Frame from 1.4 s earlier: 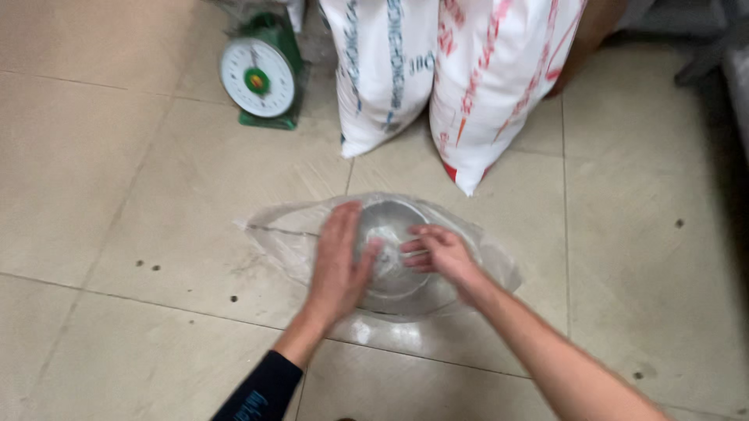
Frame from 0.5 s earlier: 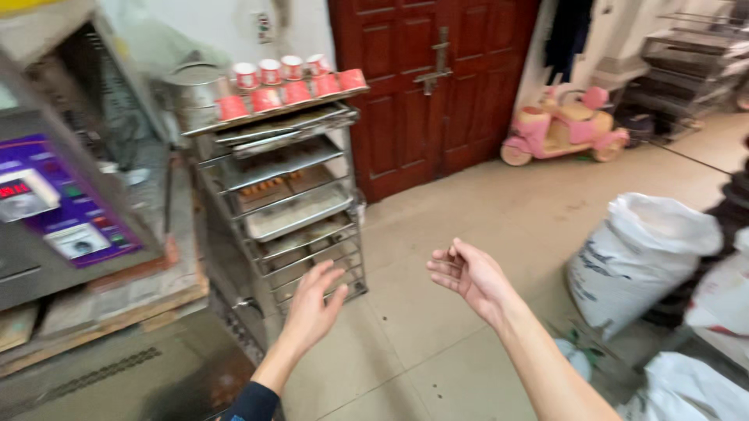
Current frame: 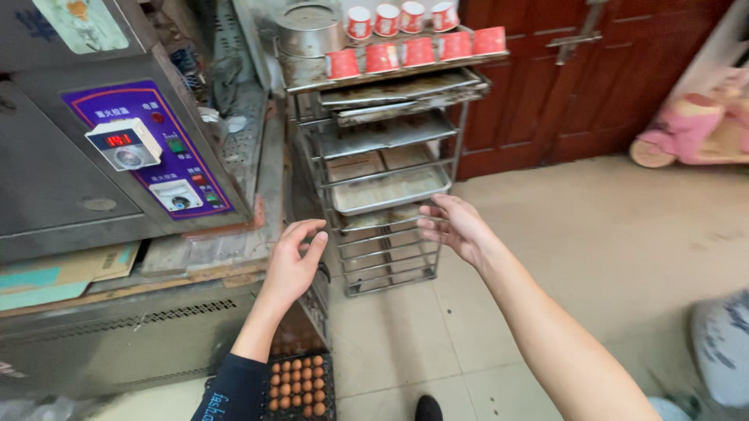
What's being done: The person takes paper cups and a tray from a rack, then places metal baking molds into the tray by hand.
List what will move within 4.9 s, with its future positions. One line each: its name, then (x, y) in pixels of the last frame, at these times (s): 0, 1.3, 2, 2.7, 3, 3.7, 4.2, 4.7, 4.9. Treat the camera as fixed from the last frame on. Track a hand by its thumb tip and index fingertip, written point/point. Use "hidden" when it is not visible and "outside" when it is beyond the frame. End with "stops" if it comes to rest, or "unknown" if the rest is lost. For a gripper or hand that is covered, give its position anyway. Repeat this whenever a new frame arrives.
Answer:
stained metal baking tray: (386, 133) (407, 174) outside hidden hidden hidden hidden hidden hidden
left hand: (323, 235)/(323, 222) (336, 193)/(319, 191) (527, 334)/(534, 334) unknown
right hand: (438, 198)/(432, 201) (452, 237)/(458, 225) outside unknown

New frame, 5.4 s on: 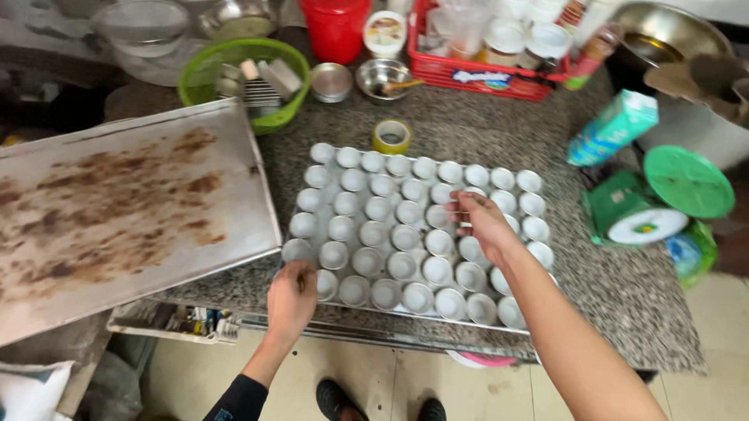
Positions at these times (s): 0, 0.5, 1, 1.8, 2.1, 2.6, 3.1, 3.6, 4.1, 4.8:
tray of white paper baking cups: (415, 234) (415, 234) (415, 234) (433, 260) (442, 296) (456, 326) (443, 352) outside outside hidden
left hand: (308, 273)/(309, 270) (263, 275)/(275, 278) (236, 321)/(244, 309) (289, 321)/(304, 322) (318, 397)/(330, 393) (342, 389)/(344, 369) outside/(329, 420) outside outside unknown
right hand: (463, 197)/(451, 198) (390, 215)/(375, 215) (314, 223)/(301, 225) (439, 238)/(424, 240) (458, 282)/(444, 282) (585, 337)/(580, 341) (531, 363)/(525, 354) (511, 383)/(501, 373) outside unknown

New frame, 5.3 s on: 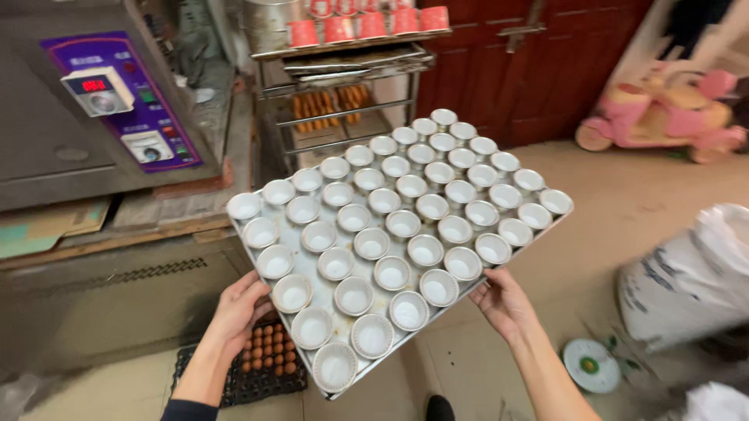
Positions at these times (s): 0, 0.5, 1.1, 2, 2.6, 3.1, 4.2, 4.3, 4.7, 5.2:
tray of white paper baking cups: (396, 234) (338, 159) (323, 108) (325, 105) (377, 111) hidden hidden hidden hidden hidden
left hand: (267, 285)/(275, 269) (266, 254)/(261, 247) (296, 187)/(286, 185) (335, 137)/(321, 135) (453, 173)/(453, 168) outside unknown
right hand: (487, 272)/(490, 268) (403, 171)/(399, 171) (375, 110)/(368, 115) (443, 109)/(436, 117) (597, 231)/(591, 232) outside unknown

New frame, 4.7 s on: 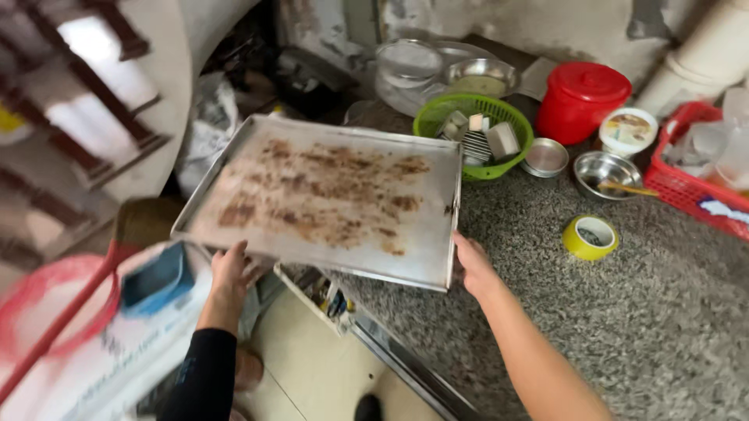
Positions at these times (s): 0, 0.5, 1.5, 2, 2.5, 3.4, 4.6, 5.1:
stained metal baking tray: (328, 196) (338, 203) (562, 359) (587, 313) (575, 333) stops
stack of rectangular metal molds: (454, 126) (454, 126) (454, 126) (454, 126) (454, 126) (447, 129) (624, 304) outside
left hand: (243, 245)/(238, 244) (218, 236)/(229, 232) (442, 339)/(447, 339) (479, 307)/(471, 294) (469, 329)/(452, 338) (445, 133)/(430, 134) (616, 279)/(602, 273) (716, 398)/(724, 396)
right hand: (451, 230)/(440, 237) (475, 238)/(477, 263) outside outside outside (560, 203)/(564, 192) (639, 292)/(628, 287) (738, 413)/(737, 405)

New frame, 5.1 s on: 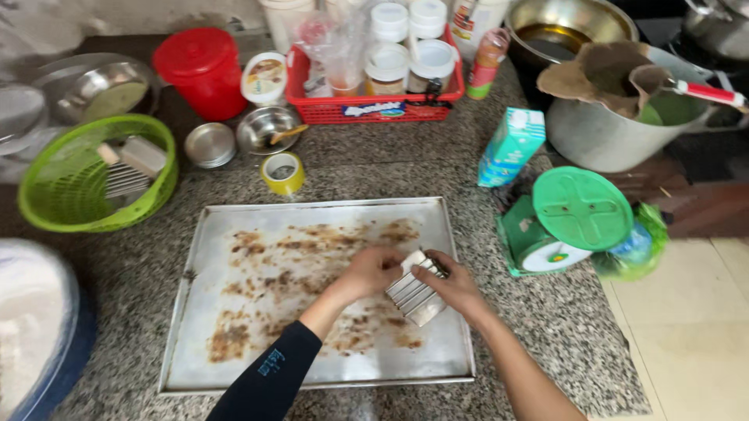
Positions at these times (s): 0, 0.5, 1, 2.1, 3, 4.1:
stack of rectangular metal molds: (415, 289) (486, 281) (460, 276) (472, 310) (472, 343) (510, 391)
rectangular metal baking mold: hidden hidden hidden hidden (450, 308) (446, 324)
left hand: (400, 271)/(407, 263) (416, 222)/(423, 216) (453, 257)/(451, 256) (465, 303)/(461, 305) (450, 301)/(451, 288) (437, 347)/(444, 340)
right hand: (416, 271)/(425, 256) (491, 264)/(489, 265) (463, 260)/(464, 259) (471, 286)/(476, 277) (477, 322)/(493, 307) (512, 360)/(524, 345)

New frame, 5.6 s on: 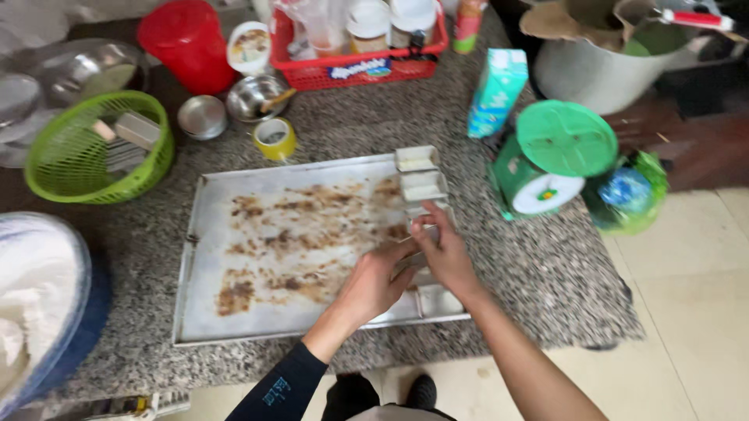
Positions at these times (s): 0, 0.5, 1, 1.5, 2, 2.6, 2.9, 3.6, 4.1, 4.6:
rectangular metal baking mold: (419, 246) (354, 169) (367, 171) (361, 161) stops
rectangular metal baking mold: hidden hidden hidden hidden hidden hidden (286, 179) (367, 195) (370, 197) (363, 187)
rectangular metal baking mold: (137, 130) (137, 130) (137, 130) (137, 130) (141, 109) (191, 128) (302, 182) (442, 224) (428, 221) (404, 226)
left hand: (410, 271)/(417, 244) (351, 187)/(354, 183) (369, 188)/(371, 186) (215, 131)/(206, 111) (145, 130)/(153, 98) (185, 150)/(183, 120) (281, 186)/(290, 174) (362, 222)/(369, 211) (368, 219)/(374, 213) (367, 210)/(378, 187)
right hand: (417, 228)/(427, 203) (429, 177)/(428, 174) (434, 184)/(433, 185) (300, 127)/(299, 124) (227, 145)/(227, 141) (232, 146)/(247, 129) (293, 185)/(307, 163) (443, 211)/(460, 199) (428, 208)/(445, 197) (402, 214)/(418, 199)

